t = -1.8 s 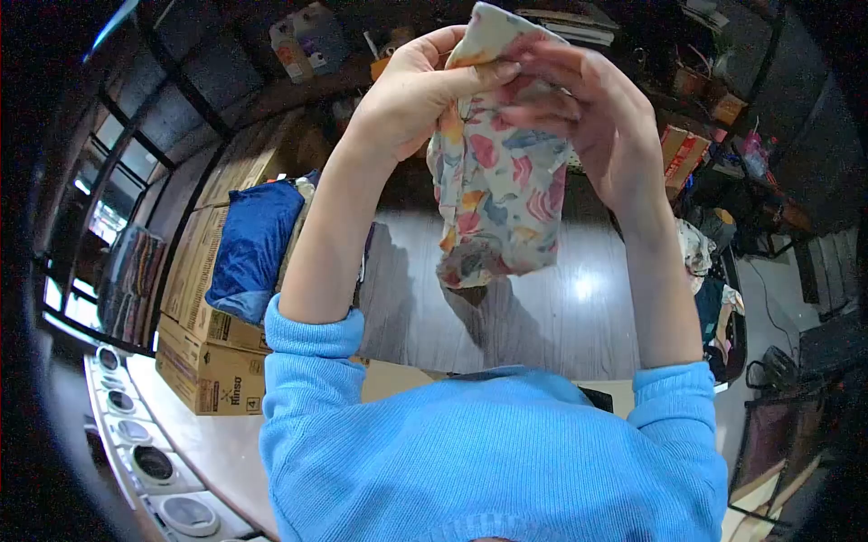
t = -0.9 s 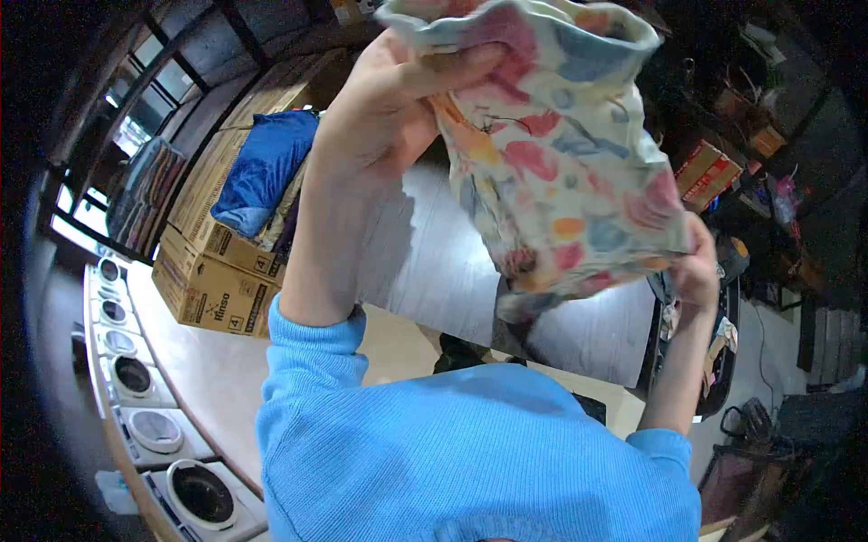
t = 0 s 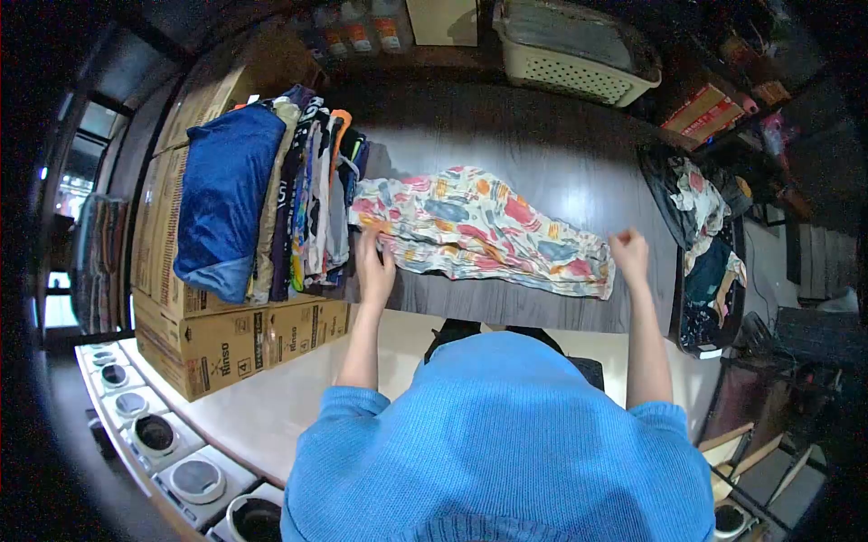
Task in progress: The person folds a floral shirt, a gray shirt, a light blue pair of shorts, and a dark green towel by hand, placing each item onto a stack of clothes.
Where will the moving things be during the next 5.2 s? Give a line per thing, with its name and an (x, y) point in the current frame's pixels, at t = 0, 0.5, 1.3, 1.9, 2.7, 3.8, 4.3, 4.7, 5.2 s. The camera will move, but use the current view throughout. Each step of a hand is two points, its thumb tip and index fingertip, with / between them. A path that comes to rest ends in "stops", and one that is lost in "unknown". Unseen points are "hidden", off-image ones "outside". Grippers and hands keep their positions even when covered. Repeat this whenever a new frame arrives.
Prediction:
colorful floral garment: (481, 233) (475, 230) (480, 238) (488, 242) (529, 300) (548, 256) (545, 259) (521, 254) (532, 255)
left hand: (388, 245)/(376, 227) (394, 231)/(397, 214) (388, 253)/(395, 236) (420, 276)/(416, 246) (386, 235)/(370, 232) (508, 286)/(506, 264) (475, 245)/(459, 228) (407, 240)/(393, 230) (549, 291)/(546, 257)
right hand: (606, 236)/(618, 235) (581, 262)/(593, 255) (618, 274)/(631, 262) (610, 263)/(621, 252) (669, 267)/(669, 293) (647, 261)/(652, 252) (580, 246)/(581, 223) (515, 257)/(506, 225) (639, 261)/(648, 243)

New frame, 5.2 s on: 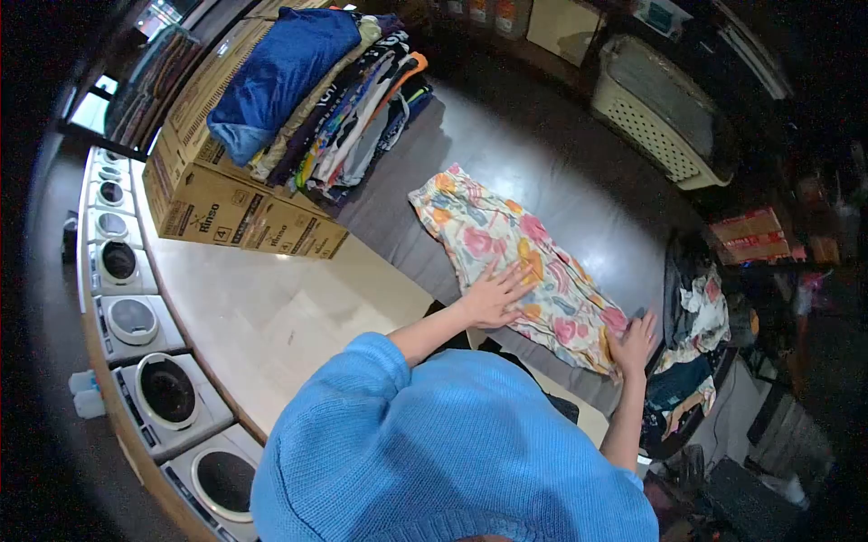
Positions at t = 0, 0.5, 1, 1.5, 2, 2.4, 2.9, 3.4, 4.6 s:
colorful floral garment: (522, 268) (515, 274) (484, 255) (485, 250) (481, 239) (486, 243) (480, 247) (463, 242) (257, 72)
left hand: (518, 309)/(532, 276) (548, 353)/(548, 313) (477, 278)/(485, 273) (433, 218)/(426, 210) (455, 237)/(455, 224) (456, 193)/(467, 188) (466, 217)/(479, 187) (442, 285)/(435, 272) (217, 90)/(226, 66)
right hand: (618, 331)/(636, 319) (582, 264)/(579, 270) (537, 257)/(544, 241) (544, 257)/(547, 254) (519, 258)/(522, 246) (496, 279)/(508, 245) (478, 285)/(499, 249) (480, 268)/(499, 257) (236, 81)/(260, 68)

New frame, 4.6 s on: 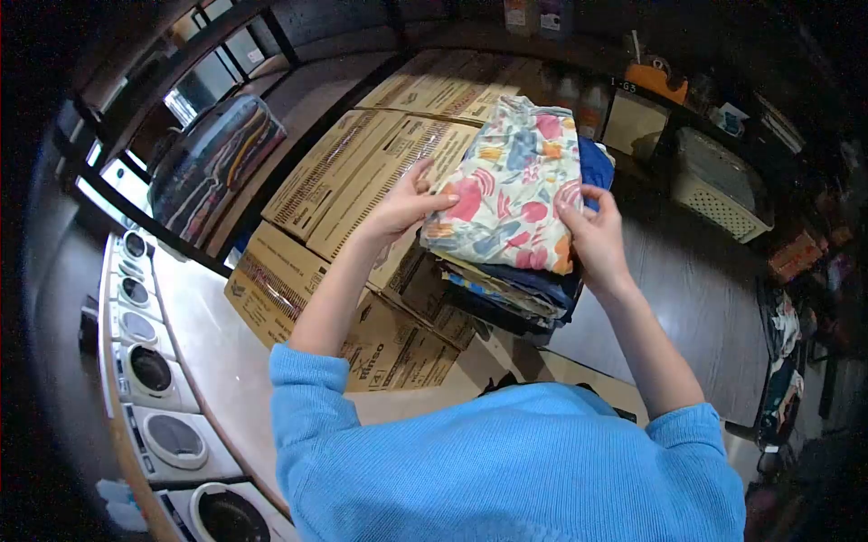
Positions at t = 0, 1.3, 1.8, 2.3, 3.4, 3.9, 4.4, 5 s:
colorful floral garment: (513, 187) (509, 208) (522, 193) (547, 178) stops
white patterned garment: (784, 329) (784, 329) (784, 329) (784, 329) (784, 329) (777, 325) (789, 379) (796, 383)
left hand: (450, 197)/(430, 165) (556, 235)/(530, 182) (564, 227)/(533, 176) (722, 346)/(728, 333) (765, 375)/(759, 373) unknown
right hand: (560, 200)/(573, 190) (503, 149)/(505, 135) (615, 158)/(622, 137) (706, 398)/(719, 381) (779, 386)/(776, 384) (771, 344)/(776, 336) (801, 393)/(798, 392) (816, 366)/(810, 376)

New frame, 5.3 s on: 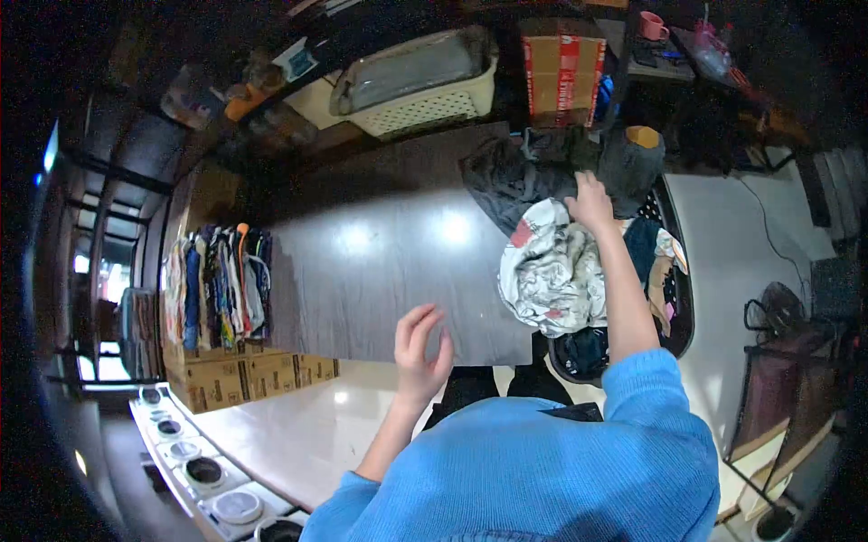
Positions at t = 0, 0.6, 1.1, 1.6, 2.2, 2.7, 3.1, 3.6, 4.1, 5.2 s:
gray shirt with orange patches: (549, 176) (526, 220) (308, 161) (384, 264) (379, 261) (378, 299) (269, 338) (268, 317) (238, 434) (276, 453)
white patterned garment: (549, 271) (549, 271) (549, 271) (511, 324) (585, 288) (599, 300) stops
left hand: (445, 333)/(443, 317) (483, 257)/(466, 209) (197, 195)/(197, 192) (291, 306)/(288, 301) (341, 278)/(339, 277) (299, 369)/(303, 371) (293, 304)/(291, 269) (210, 318)/(211, 308) (194, 432)/(196, 425) (211, 467)/(210, 460)
right hand: (566, 195)/(576, 179) (425, 215)/(427, 215) outside (464, 322)/(488, 278) (531, 268)/(546, 259) (442, 223)/(458, 211) (242, 323)/(241, 315) (225, 281)/(220, 269) (222, 434)/(208, 425) (295, 413)/(281, 405)

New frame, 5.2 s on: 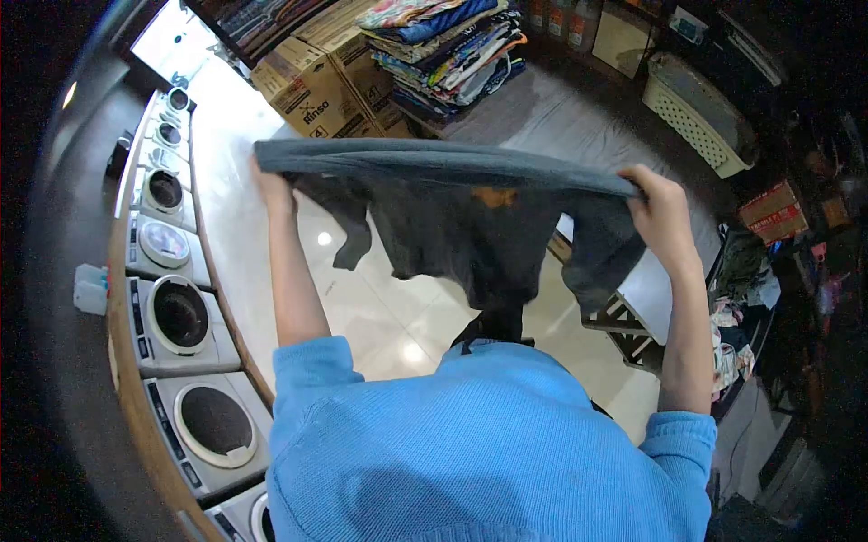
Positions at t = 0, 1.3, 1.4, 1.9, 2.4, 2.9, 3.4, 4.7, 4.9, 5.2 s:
gray shirt with orange patches: (461, 210) (655, 142) (651, 153) (636, 155) (629, 182) (628, 196) (645, 180) (624, 152) (606, 194) (613, 175)
left hand: (265, 151)/(273, 145) (588, 29)/(585, 38) (570, 60)/(563, 67) (552, 170)/(540, 171) (502, 199)/(490, 194) (498, 218)/(479, 200) (582, 125)/(568, 142) (529, 86)/(522, 75) (551, 147)/(555, 124) (581, 193)/(595, 185)
right hand: (626, 203)/(624, 183) (662, 162)/(670, 148) (601, 136)/(605, 127) (665, 253)/(673, 245) (687, 297)/(688, 290) (684, 331)/(691, 328) (703, 287)/(701, 289) (731, 258)/(738, 259) (700, 273)/(705, 275) (713, 262)/(719, 261)

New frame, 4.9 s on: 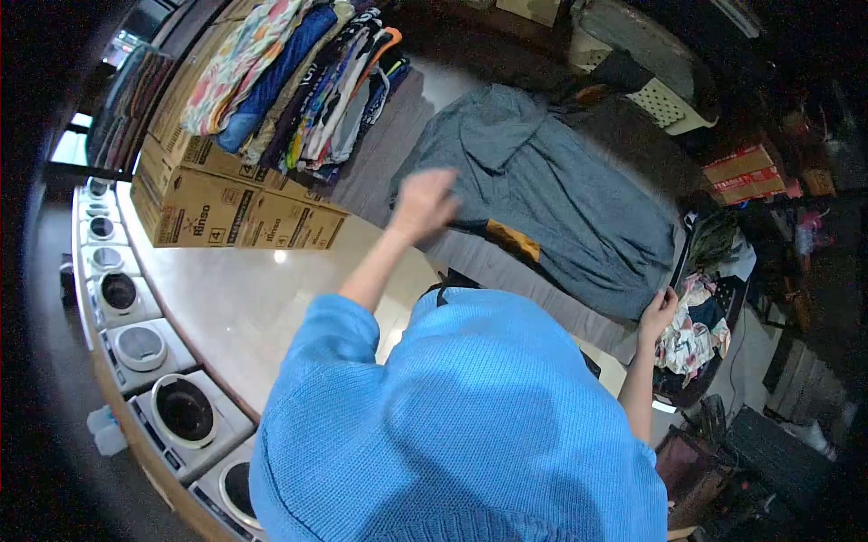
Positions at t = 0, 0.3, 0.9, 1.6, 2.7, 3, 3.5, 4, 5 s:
gray shirt with orange patches: (542, 196) (547, 190) (552, 213) (538, 185) (542, 199) (543, 205) (540, 207) (553, 221) (600, 128)
left hand: (457, 203)/(456, 174) (508, 239)/(524, 225) (486, 253)/(502, 238) (500, 240)/(491, 236) (413, 190)/(402, 180) (390, 184)/(382, 183) (372, 203)/(370, 200) (437, 178)/(422, 172) (293, 4)/(316, 4)
right hand: (662, 289)/(669, 286) (677, 279)/(684, 274) (659, 297)/(670, 287) (504, 204)/(500, 184) (607, 302)/(616, 288) (621, 313)/(631, 307) (638, 328)/(643, 315) (639, 311)/(645, 321) (804, 321)/(812, 315)

